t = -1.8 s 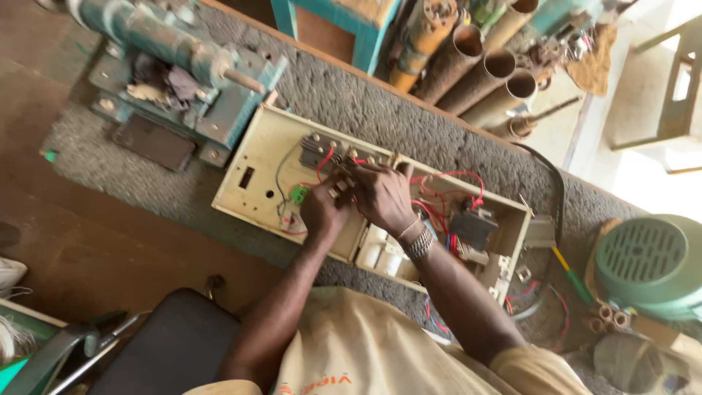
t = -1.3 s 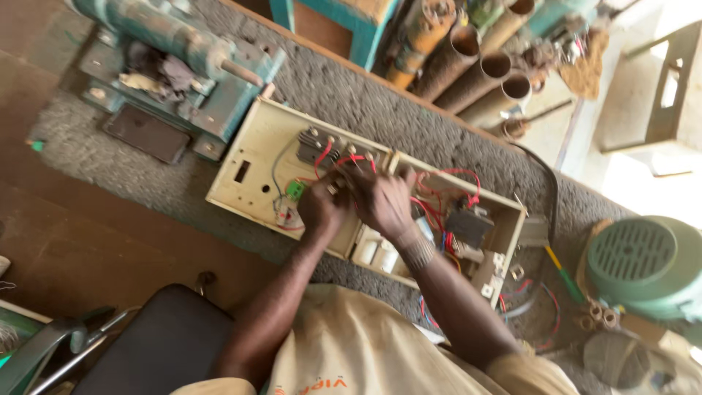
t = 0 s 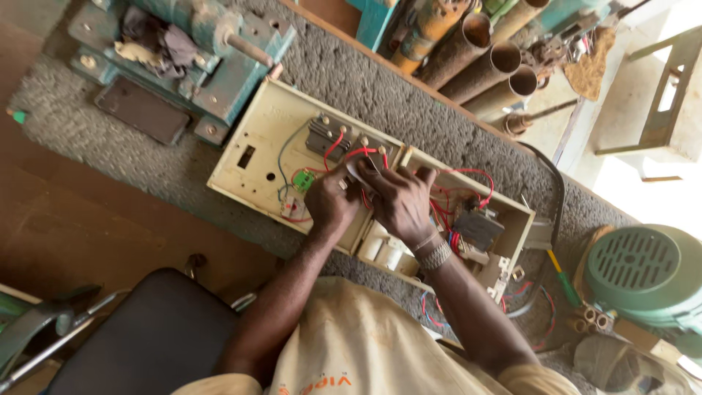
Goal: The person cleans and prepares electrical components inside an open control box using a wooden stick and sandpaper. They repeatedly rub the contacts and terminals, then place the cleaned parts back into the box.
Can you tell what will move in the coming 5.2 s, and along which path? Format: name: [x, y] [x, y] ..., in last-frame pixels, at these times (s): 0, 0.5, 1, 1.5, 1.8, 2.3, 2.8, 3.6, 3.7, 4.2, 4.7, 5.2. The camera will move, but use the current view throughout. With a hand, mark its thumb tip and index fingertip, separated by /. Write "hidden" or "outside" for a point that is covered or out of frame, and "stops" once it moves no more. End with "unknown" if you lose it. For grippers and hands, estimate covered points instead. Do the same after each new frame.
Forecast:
small contact block with three metal contacts: [348, 181] [352, 183] [352, 177] [348, 181] [346, 182] [347, 179] [350, 178] [346, 187] [348, 174] [348, 181] [378, 195] [413, 217]
reddish-brown sandpaper piece: [362, 169] [354, 161] [383, 164] [353, 160] [360, 166] [352, 163] [359, 161] [359, 174] [359, 158] [438, 172] [439, 193] [455, 227]
left hand: [358, 178]/[353, 159] [358, 178]/[355, 163] [368, 175]/[359, 157] [357, 183]/[357, 164] [357, 176]/[355, 160] [354, 183]/[355, 168] [359, 174]/[355, 159] [354, 175]/[352, 167] [359, 174]/[352, 164] [362, 185]/[352, 148] [383, 205]/[377, 179] [414, 228]/[408, 192]
right hand: [364, 177]/[354, 155] [360, 173]/[352, 152] [380, 179]/[378, 152] [364, 182]/[358, 150] [364, 184]/[356, 154] [363, 188]/[355, 162] [368, 177]/[361, 151] [360, 180]/[349, 155] [362, 180]/[350, 163] [438, 182]/[423, 189] [442, 203]/[424, 213] [470, 250]/[439, 248]

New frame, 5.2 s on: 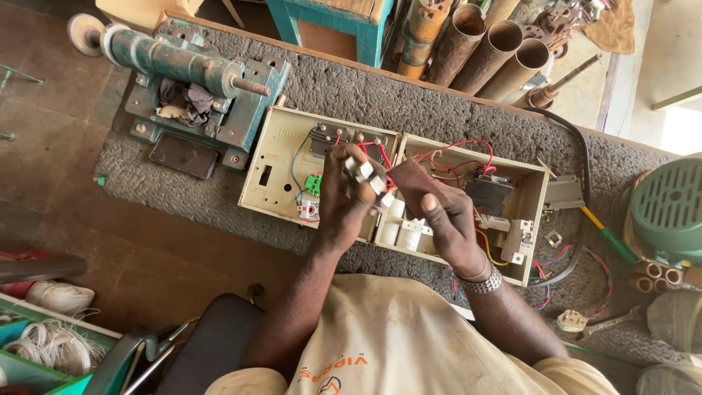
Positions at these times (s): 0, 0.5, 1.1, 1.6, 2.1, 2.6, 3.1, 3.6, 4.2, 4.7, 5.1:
small contact block with three metal contacts: [369, 181] [379, 200] [378, 203] [378, 198] [343, 167] stops
reddish-brown sandpaper piece: [415, 184] [429, 187] [424, 185] [425, 177] [400, 159] [369, 154] [350, 144] [355, 138] [354, 152] [356, 158] [348, 144]
left hand: [366, 188]/[363, 162] [399, 218]/[379, 190] [403, 216]/[382, 193] [401, 199]/[372, 189] [357, 161]/[348, 159] [358, 163]/[346, 154] [356, 168]/[351, 158] [358, 171]/[351, 159] [356, 165]/[350, 163] [357, 162]/[346, 157] [359, 167]/[351, 167]
right hand: [427, 199]/[411, 209] [444, 199]/[431, 222] [441, 195]/[420, 214] [438, 189]/[417, 206] [410, 169]/[392, 175] [368, 164]/[364, 149] [359, 162]/[350, 151] [361, 154]/[373, 166] [357, 166]/[347, 150] [358, 162]/[350, 148] [354, 165]/[352, 161]

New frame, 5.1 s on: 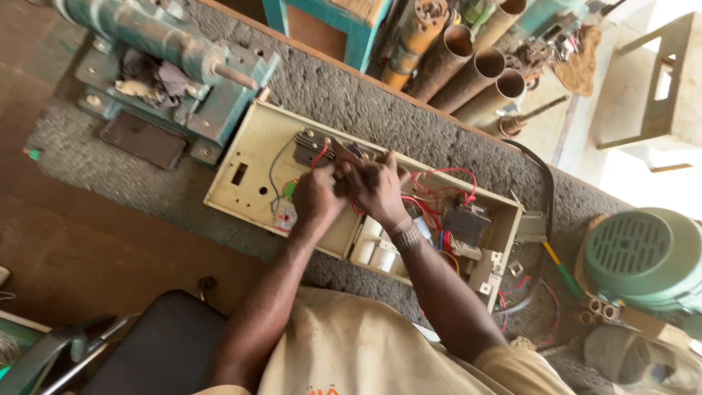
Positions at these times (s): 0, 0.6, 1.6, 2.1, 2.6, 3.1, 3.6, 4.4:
reddish-brown sandpaper piece: [347, 156] [338, 166] [342, 159] [392, 167] [364, 165] [368, 173] [368, 168] [346, 170]
left hand: [353, 180]/[344, 178] [345, 183]/[341, 175] [337, 176]/[338, 161] [352, 176]/[341, 164] [346, 179]/[339, 165] [349, 174]/[346, 160] [354, 177]/[346, 168] [353, 180]/[344, 170]
right hand: [350, 179]/[348, 174] [350, 189]/[342, 159] [346, 195]/[346, 163] [404, 164]/[393, 159] [356, 179]/[343, 151] [363, 189]/[351, 161] [366, 173]/[358, 161] [366, 195]/[339, 163]

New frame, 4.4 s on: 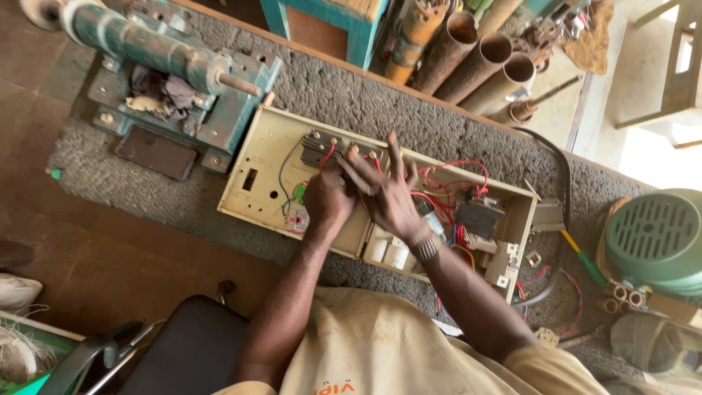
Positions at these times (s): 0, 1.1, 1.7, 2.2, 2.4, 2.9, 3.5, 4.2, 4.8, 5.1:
reddish-brown sandpaper piece: [352, 169] [357, 181] [353, 172] [354, 174] [348, 165] [343, 153] [346, 162] [347, 165] [339, 158] [338, 155]
right hand: [374, 193]/[344, 163] [365, 190]/[349, 159] [364, 186]/[347, 158] [365, 187]/[350, 152] [367, 188]/[350, 152] [358, 179]/[343, 149] [370, 181]/[346, 147] [364, 181]/[344, 149] [361, 190]/[346, 157] [363, 188]/[347, 153]

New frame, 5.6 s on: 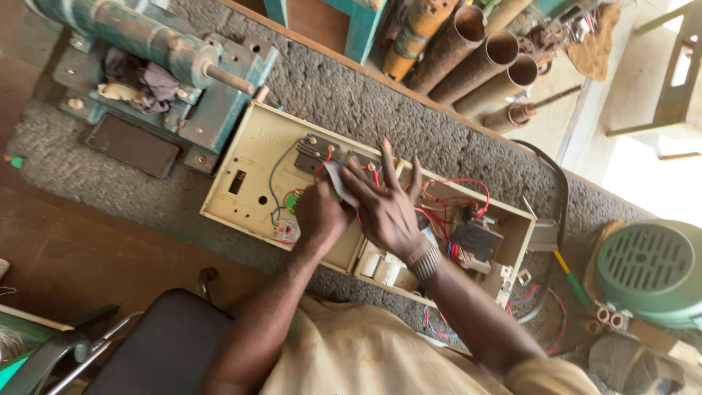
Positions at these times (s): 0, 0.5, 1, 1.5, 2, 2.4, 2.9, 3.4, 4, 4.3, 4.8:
small contact block with three metal contacts: hidden hidden [342, 193] [345, 199] [352, 209] [355, 226] [312, 250] [353, 262] [345, 259] [362, 268] [369, 275]
reddish-brown sandpaper piece: [342, 182] [347, 192] [409, 183] [434, 211] [413, 230] [410, 245] [399, 266] [449, 263] [380, 269] [406, 257] [392, 270]
left hand: [354, 193]/[341, 184] [353, 186]/[345, 177] [355, 198]/[344, 185] [359, 194]/[354, 181] [366, 204]/[359, 184] [371, 231]/[360, 221] [329, 259]/[307, 241] [354, 274]/[349, 232] [331, 235]/[362, 223] [359, 236]/[376, 242] [387, 251]/[384, 264]
right hand: [363, 203]/[343, 167] [362, 207]/[343, 173] [429, 204]/[413, 199] [439, 219]/[428, 198] [415, 235]/[407, 219] [408, 250]/[403, 232] [390, 292]/[393, 261] [440, 284]/[441, 273] [381, 285]/[370, 277] [398, 271]/[395, 260] [380, 280]/[380, 270]

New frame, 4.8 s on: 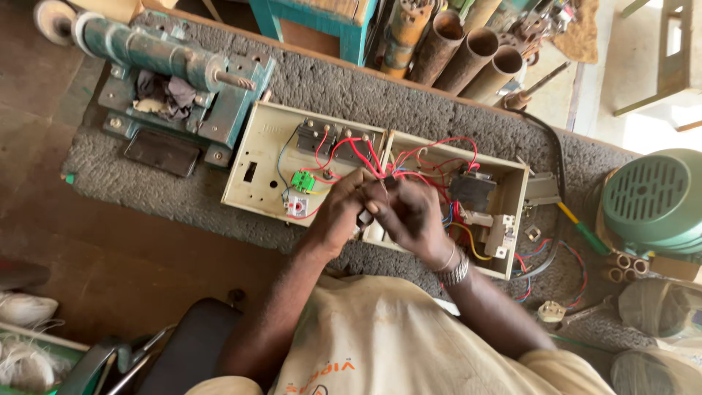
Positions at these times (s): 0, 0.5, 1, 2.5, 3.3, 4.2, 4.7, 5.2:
small contact block with three metal contacts: [365, 213] [371, 203] [370, 195] [341, 164] stops
reddish-brown sandpaper piece: [378, 191] [394, 179] [392, 173] [353, 141] [348, 142] stops
left hand: [378, 189]/[377, 202] [372, 171]/[379, 182] [358, 166]/[373, 172] [345, 166]/[337, 159] [348, 163]/[337, 163] [345, 165]/[336, 154] stops
right hand: [369, 200]/[368, 193] [390, 191]/[391, 183] [385, 184]/[391, 177] [344, 145]/[349, 137] [342, 145]/[345, 134] [342, 143]/[346, 136] [343, 144]/[345, 135] [340, 142]/[338, 130]

